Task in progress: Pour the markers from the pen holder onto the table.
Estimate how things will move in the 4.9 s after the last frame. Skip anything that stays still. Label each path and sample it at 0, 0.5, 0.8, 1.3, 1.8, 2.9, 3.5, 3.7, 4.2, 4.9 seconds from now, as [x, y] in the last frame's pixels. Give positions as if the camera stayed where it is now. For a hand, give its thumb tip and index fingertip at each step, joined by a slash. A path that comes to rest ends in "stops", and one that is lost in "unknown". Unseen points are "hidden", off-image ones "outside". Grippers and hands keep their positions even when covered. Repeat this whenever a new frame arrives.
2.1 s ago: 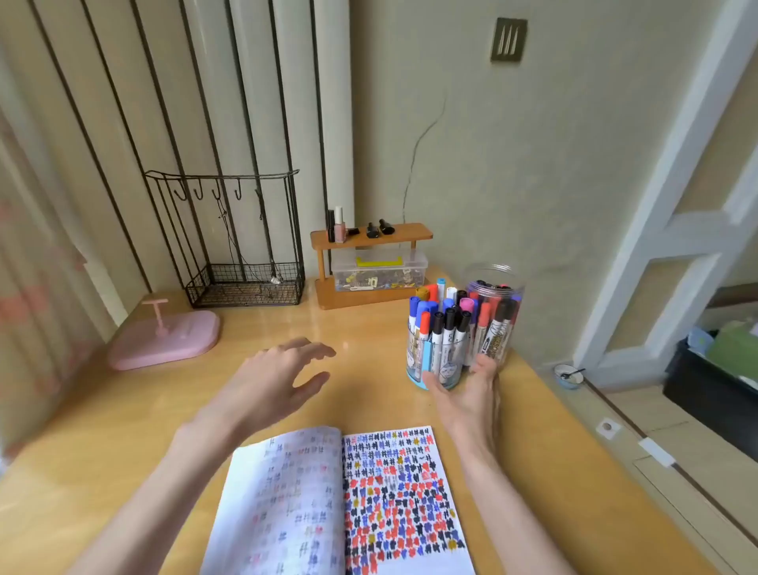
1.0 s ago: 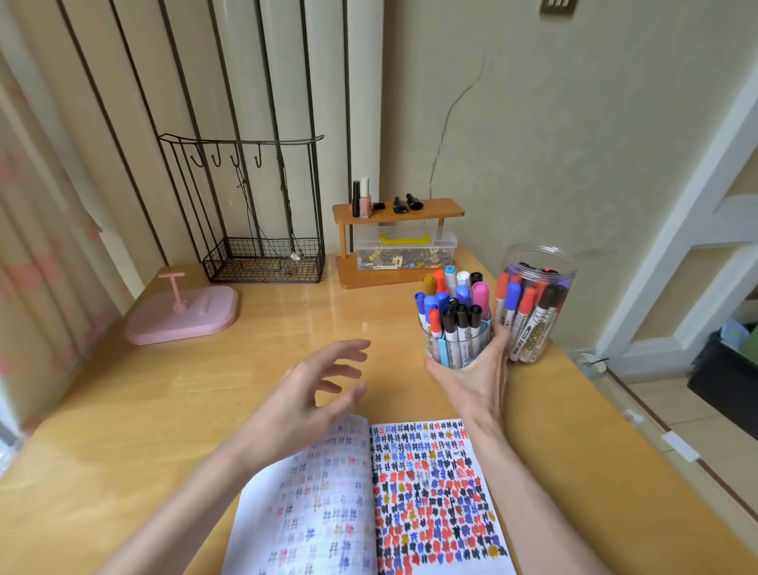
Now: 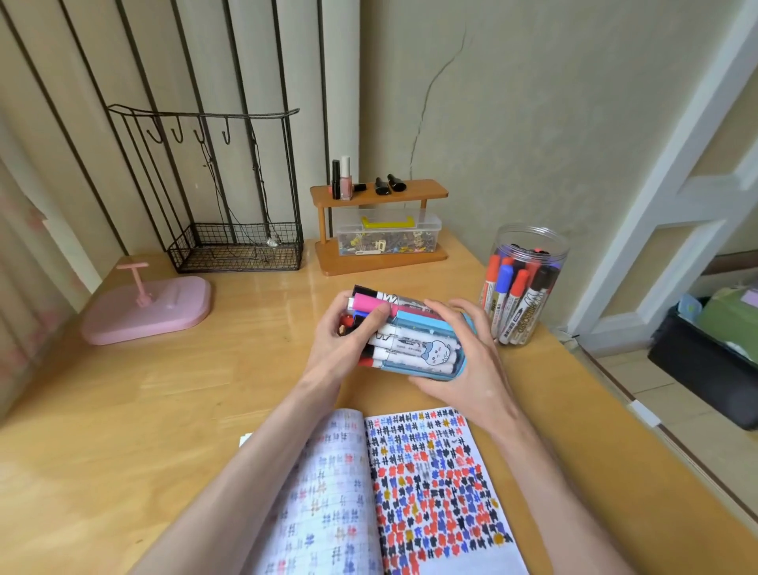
blue pen holder: [426, 346] [433, 339] [431, 337] [453, 329] [453, 340] [489, 347] [468, 352] [465, 355] [494, 353] [475, 351]
bunch of assorted markers: [391, 332] [395, 337] [392, 336] [390, 339] [368, 349] [380, 363] [356, 356] [355, 354] [365, 355] [354, 352]
left hand: [390, 307]/[380, 308] [386, 307]/[383, 296] [382, 299]/[379, 307] [355, 308]/[357, 314] [319, 318]/[321, 320] [371, 351]/[369, 336] [435, 409]/[413, 363] [430, 398]/[423, 364] [391, 385]/[383, 378] [428, 384]/[406, 362]
right hand: [411, 379]/[427, 302] [420, 382]/[451, 303] [418, 366]/[456, 293] [445, 332]/[484, 278] [451, 321]/[483, 287] [490, 320]/[508, 298] [466, 324]/[489, 300] [467, 327]/[488, 300] [497, 322]/[505, 308] [483, 323]/[486, 314]

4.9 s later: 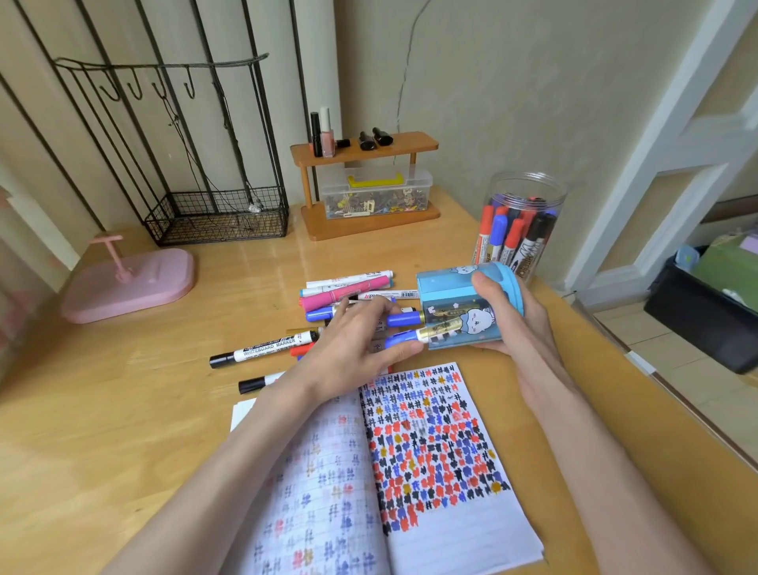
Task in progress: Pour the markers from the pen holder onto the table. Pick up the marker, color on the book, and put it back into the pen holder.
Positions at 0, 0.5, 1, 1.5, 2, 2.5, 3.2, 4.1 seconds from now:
blue pen holder: [469, 306] [451, 306] [465, 299] [450, 299] [431, 300] [484, 305] [499, 312] [499, 312]
white marker with blue cap and gold label: [424, 333] [410, 326] [352, 308] [352, 343] [322, 338] [322, 338] [322, 338] [358, 350]
open notebook with colored scribbles: [375, 469] [375, 469] [375, 469] [375, 469] [375, 469] [375, 469] [375, 469] [413, 462]
left hand: [421, 342]/[399, 322] [390, 315]/[394, 321] [318, 292]/[328, 299] [330, 324]/[324, 314] [402, 320]/[375, 258] [418, 359]/[419, 330] [440, 403]/[411, 365] [337, 343]/[353, 331]
right hand: [476, 276]/[479, 266] [459, 273]/[472, 255] [477, 273]/[486, 257] [463, 293]/[478, 282] [434, 328]/[453, 280] [458, 344]/[501, 283] [506, 359]/[528, 334] [466, 377]/[488, 368]

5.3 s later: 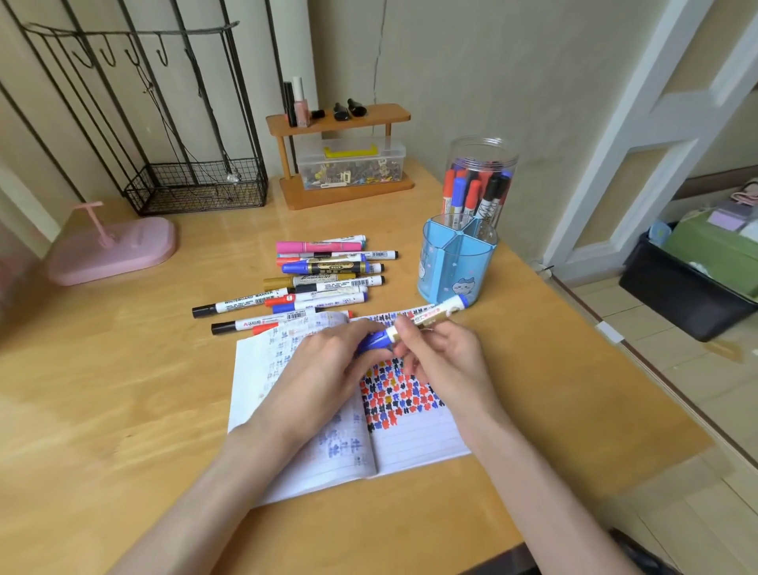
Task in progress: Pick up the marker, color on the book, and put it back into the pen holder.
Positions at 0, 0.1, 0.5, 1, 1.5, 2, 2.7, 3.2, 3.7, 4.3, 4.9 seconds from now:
white marker with blue cap and gold label: [415, 322] [422, 325] [424, 323] [434, 328] [429, 323] [434, 330] [433, 330] [432, 332] [462, 324] [462, 373] [443, 383]
left hand: [392, 350]/[383, 339] [394, 349]/[381, 352] [391, 345]/[381, 354] [396, 347]/[387, 374] [394, 346]/[387, 357] [399, 355]/[385, 381] [393, 350]/[394, 376] [408, 368]/[382, 385] [381, 358]/[377, 360] [386, 370]/[384, 363] [386, 372]/[382, 363]
right hand: [399, 318]/[401, 346] [404, 319]/[406, 346] [403, 318]/[405, 346] [414, 320]/[413, 348] [408, 319]/[405, 343] [407, 323]/[413, 354] [407, 322]/[408, 350] [408, 324]/[416, 359] [431, 317]/[434, 339] [418, 376]/[440, 397] [407, 389]/[437, 409]

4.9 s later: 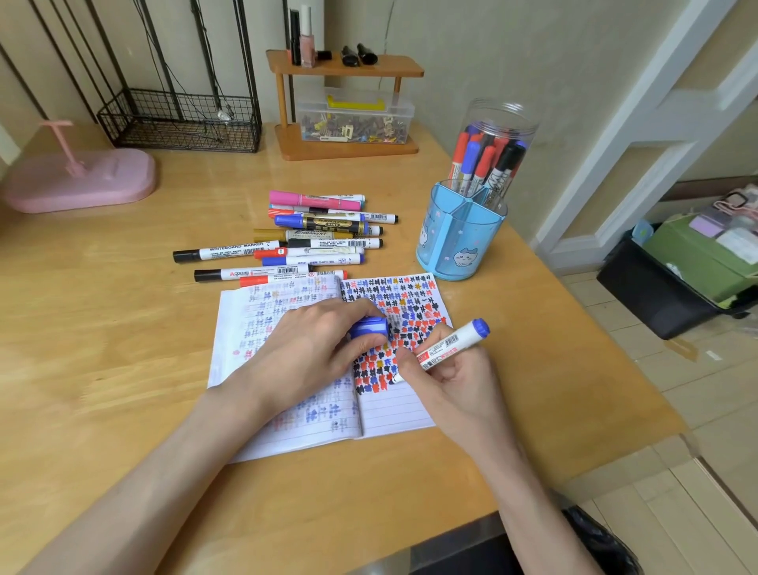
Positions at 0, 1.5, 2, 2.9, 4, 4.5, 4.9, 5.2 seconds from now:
white marker with blue cap and gold label: [443, 350] [485, 333] [441, 331] [421, 346] [385, 340] [386, 338] [424, 251] [511, 156]
left hand: [382, 335]/[377, 326] [367, 319]/[376, 305] [376, 327]/[380, 317] [377, 330]/[383, 329] [340, 259]/[391, 294] [360, 272]/[384, 278] [384, 295]/[364, 244] [382, 301]/[370, 259]
right hand: [402, 354]/[432, 376] [440, 329]/[448, 319] [438, 331]/[432, 322] [412, 353]/[411, 338] [362, 351]/[364, 335] [359, 348]/[366, 329] [415, 281]/[425, 267] [489, 171]/[503, 170]

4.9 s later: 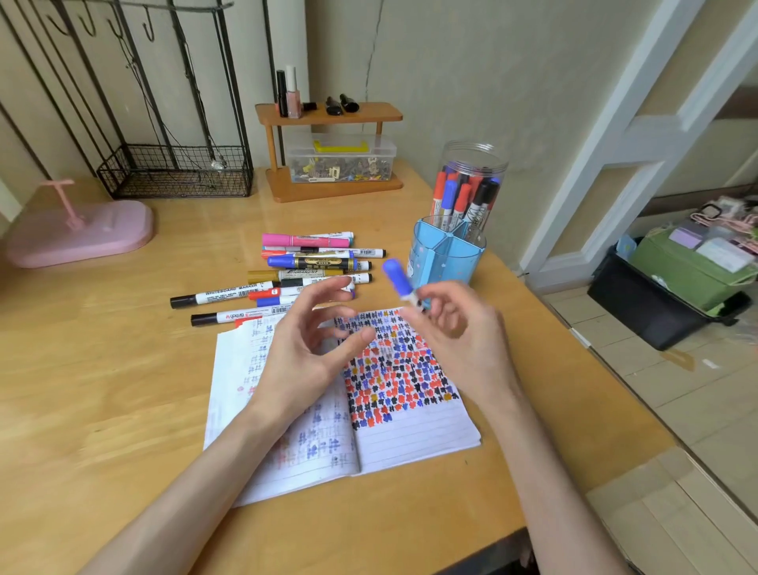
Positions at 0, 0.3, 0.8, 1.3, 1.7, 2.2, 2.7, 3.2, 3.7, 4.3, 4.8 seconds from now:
white marker with blue cap and gold label: [406, 290] [476, 206] [458, 237] [458, 260] stops
slim white marker with red cap: [267, 319] [267, 319] [267, 319] [267, 319] [267, 319] [292, 311] [301, 277] [416, 326] [424, 341] [411, 345] [408, 353]
left hand: [372, 332]/[352, 284] [372, 337]/[358, 297] [372, 340]/[358, 302] [274, 320]/[282, 290] [245, 318]/[254, 303] [271, 325]/[263, 317] [281, 304]/[275, 295] [382, 342]/[378, 342] [392, 351]/[371, 382] [387, 355]/[367, 369] [388, 355]/[389, 398]
right hand: [403, 315]/[411, 302] [463, 212]/[475, 211] [449, 239]/[461, 239] [438, 245]/[479, 223] [390, 285]/[396, 266] [333, 307]/[329, 291] [356, 268]/[353, 263] [394, 313]/[391, 337] [413, 325]/[408, 348] [398, 324]/[398, 361] [400, 333]/[398, 362]

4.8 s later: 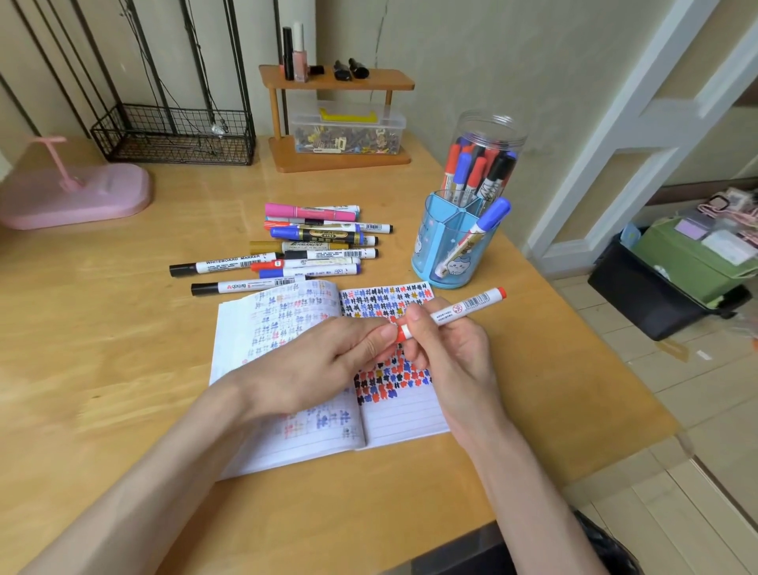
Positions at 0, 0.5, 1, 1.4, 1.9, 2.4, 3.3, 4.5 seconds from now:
slim white marker with red cap: [448, 314] [442, 314] [442, 313] [544, 298] [464, 323] [459, 350] [453, 354] [478, 323]
left hand: [398, 330]/[399, 373] [404, 336]/[384, 354] [400, 338]/[389, 361] [357, 320]/[339, 346] [378, 331]/[382, 327] [374, 327]/[385, 313] [377, 335]/[374, 321] [386, 345]/[384, 335]
right hand: [411, 308]/[407, 338] [412, 306]/[418, 345] [406, 309]/[409, 347] [509, 281]/[503, 304] [421, 321]/[430, 356] [419, 351]/[424, 373] [416, 355]/[429, 383] [444, 318]/[445, 325]

